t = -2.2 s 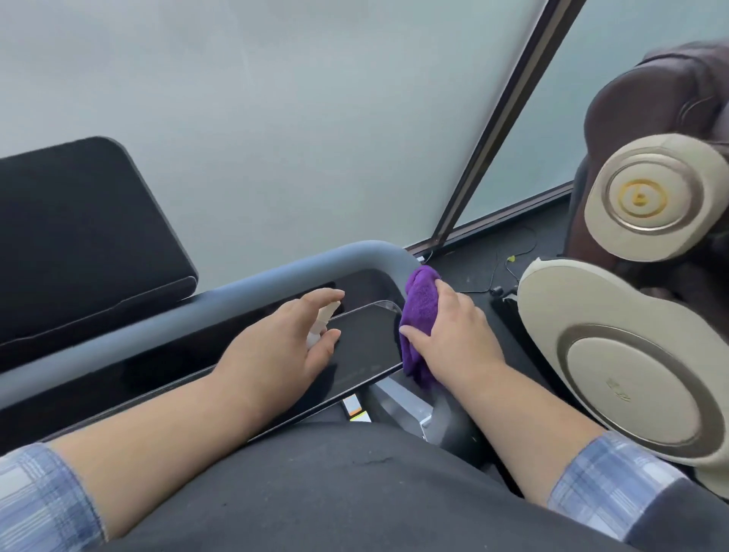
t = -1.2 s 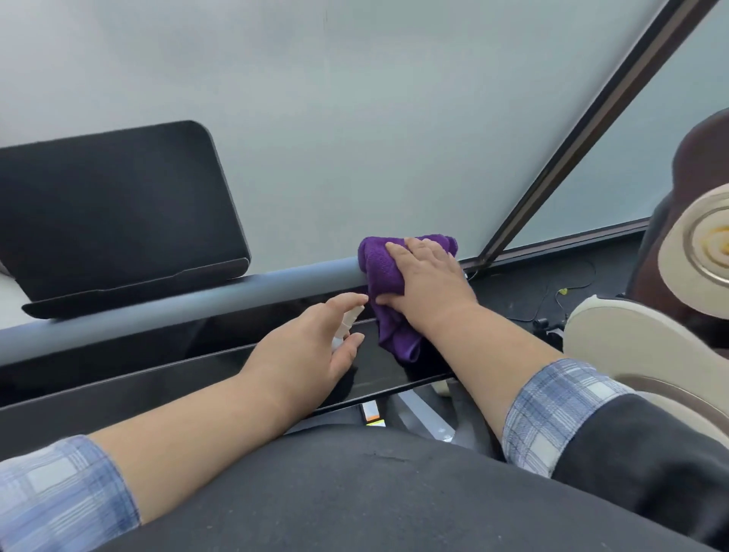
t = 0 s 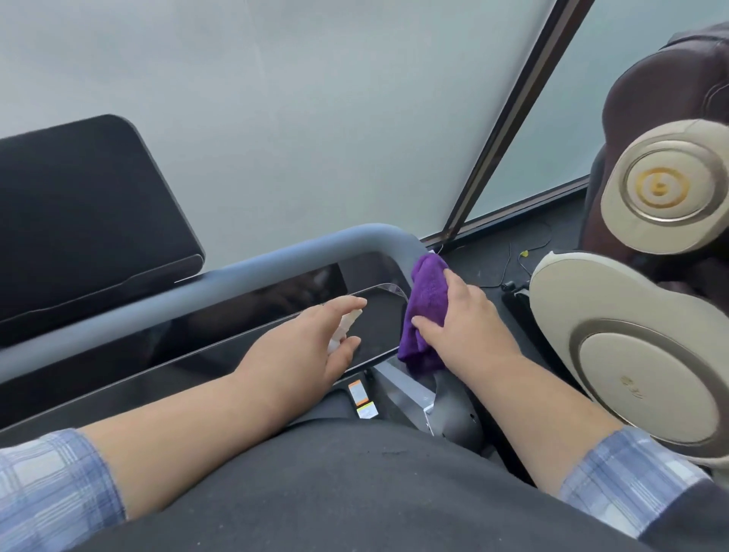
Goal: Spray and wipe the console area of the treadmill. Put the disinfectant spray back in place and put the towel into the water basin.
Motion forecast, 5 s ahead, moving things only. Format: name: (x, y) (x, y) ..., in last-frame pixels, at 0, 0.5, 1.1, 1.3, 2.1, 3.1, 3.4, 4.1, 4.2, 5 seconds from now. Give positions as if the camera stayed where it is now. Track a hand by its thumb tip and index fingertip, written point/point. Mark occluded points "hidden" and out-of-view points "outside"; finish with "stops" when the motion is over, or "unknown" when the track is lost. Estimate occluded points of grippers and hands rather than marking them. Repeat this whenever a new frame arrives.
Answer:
purple towel: (425, 305) (396, 269) (249, 281) (324, 269) (428, 335) outside outside hidden hidden hidden
small white and blue spray bottle: (337, 337) (290, 342) (231, 353) (259, 335) (251, 363) outside outside hidden hidden hidden
left hand: (353, 339)/(358, 300) (308, 341)/(306, 300) (251, 349)/(239, 306) (278, 335)/(268, 291) (299, 331)/(302, 324) outside outside unknown
right hand: (413, 317)/(449, 269) (387, 270)/(403, 228) (247, 303)/(231, 251) (318, 278)/(314, 226) (415, 352)/(445, 304) outside unknown

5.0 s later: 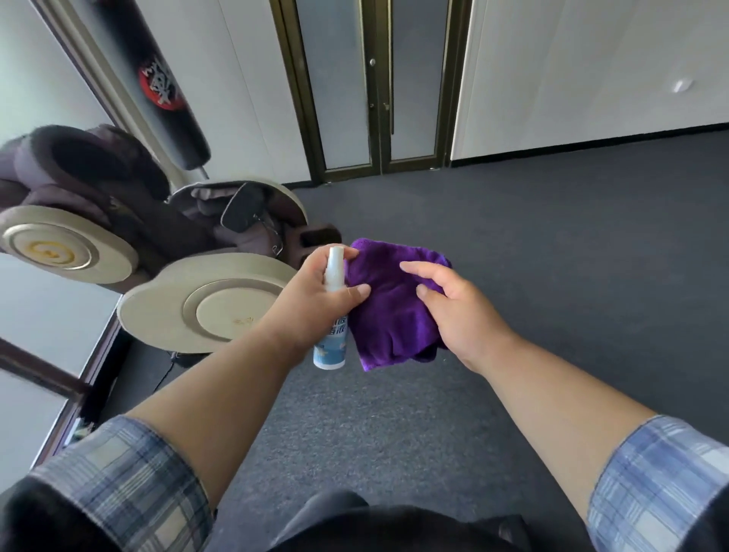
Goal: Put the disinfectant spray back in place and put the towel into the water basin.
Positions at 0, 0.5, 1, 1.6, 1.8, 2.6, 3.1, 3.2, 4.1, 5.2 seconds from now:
purple towel: (393, 303) (355, 254) (247, 259) (164, 273) (137, 284) outside outside outside outside (100, 432)
small white and blue spray bottle: (333, 311) (307, 269) (217, 282) (143, 304) (122, 320) outside outside outside outside hidden
left hand: (369, 291)/(360, 258) (333, 244)/(331, 228) (229, 256)/(220, 240) (142, 276)/(125, 268) (114, 291)/(95, 286) outside outside outside outside (108, 435)/(89, 442)
right hand: (416, 289)/(397, 267) (352, 256)/(357, 208) (245, 265)/(234, 229) (163, 270)/(140, 258) (135, 283)/(113, 272) outside outside outside outside (110, 419)/(94, 429)

